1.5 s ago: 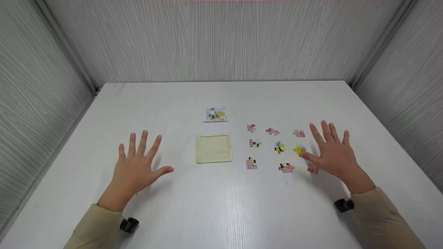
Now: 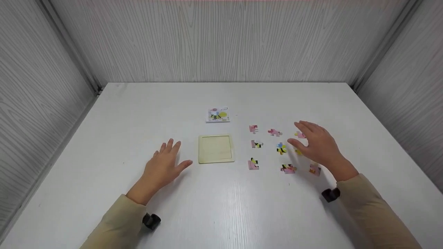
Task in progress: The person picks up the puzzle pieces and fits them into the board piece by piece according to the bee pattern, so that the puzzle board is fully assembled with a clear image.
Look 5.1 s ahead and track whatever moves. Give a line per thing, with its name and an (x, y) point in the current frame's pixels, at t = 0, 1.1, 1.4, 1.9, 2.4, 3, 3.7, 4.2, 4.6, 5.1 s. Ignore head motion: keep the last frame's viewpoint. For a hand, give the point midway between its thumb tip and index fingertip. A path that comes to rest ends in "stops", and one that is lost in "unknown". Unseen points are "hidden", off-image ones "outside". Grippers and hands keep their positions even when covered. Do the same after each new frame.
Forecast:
pink corner puzzle piece with red patch: (253, 129) (253, 129) (253, 129) (253, 129) (253, 129) (253, 129) (250, 128) (242, 128) (230, 132) (219, 136)
left hand: (183, 149) (200, 149) stops
right hand: (289, 130) (265, 126) (261, 128) (257, 125) (254, 126) (252, 126) (249, 124) (240, 125) (230, 128) (217, 133)

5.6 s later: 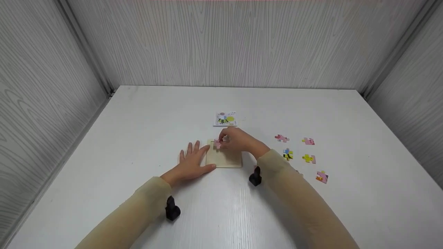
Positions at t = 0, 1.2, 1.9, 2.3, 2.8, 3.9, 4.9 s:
right hand: (217, 140) (213, 143) (214, 139) (220, 137) (231, 134) (265, 131) (283, 135)

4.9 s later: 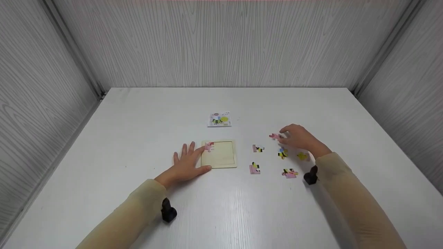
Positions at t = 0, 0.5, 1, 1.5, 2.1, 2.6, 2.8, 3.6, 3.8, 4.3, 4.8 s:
pink edge puzzle piece with tabs: (276, 137) (276, 137) (275, 137) (275, 137) (273, 137) (265, 138) (260, 138) (242, 138) (235, 140) (226, 144) (218, 145)
right hand: (277, 134) (276, 136) (275, 136) (275, 135) (273, 135) (265, 135) (261, 136) (243, 136) (236, 138) (227, 142) (221, 143)

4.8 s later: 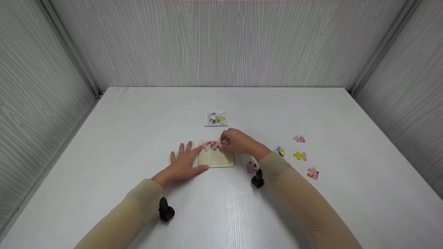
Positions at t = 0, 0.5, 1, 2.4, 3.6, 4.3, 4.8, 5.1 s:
right hand: (218, 142) (216, 142) (215, 142) (212, 143) (219, 139) (236, 136) (253, 134) (263, 132)

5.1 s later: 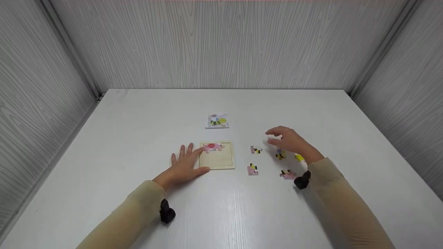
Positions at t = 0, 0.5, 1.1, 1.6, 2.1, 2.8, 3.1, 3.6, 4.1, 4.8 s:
pink corner puzzle piece with yellow tab: (300, 141) (300, 141) (300, 141) (300, 141) (299, 141) (299, 141) (297, 141) (294, 139) (285, 137) (266, 137)
right hand: (264, 134) (281, 131) (299, 134) (301, 138) (298, 139) (296, 139) (294, 138) (291, 136) (281, 133) (262, 133)

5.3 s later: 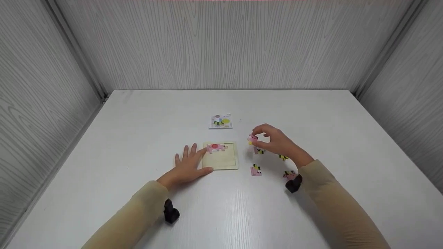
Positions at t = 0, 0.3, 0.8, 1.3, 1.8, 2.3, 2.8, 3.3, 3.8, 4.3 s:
pink corner puzzle piece with yellow tab: (253, 139) (243, 142) (232, 146) stops
right hand: (248, 136) (240, 139) (230, 142) (226, 144) (225, 144) (224, 145) (224, 146) (228, 138) (242, 139) (253, 140)

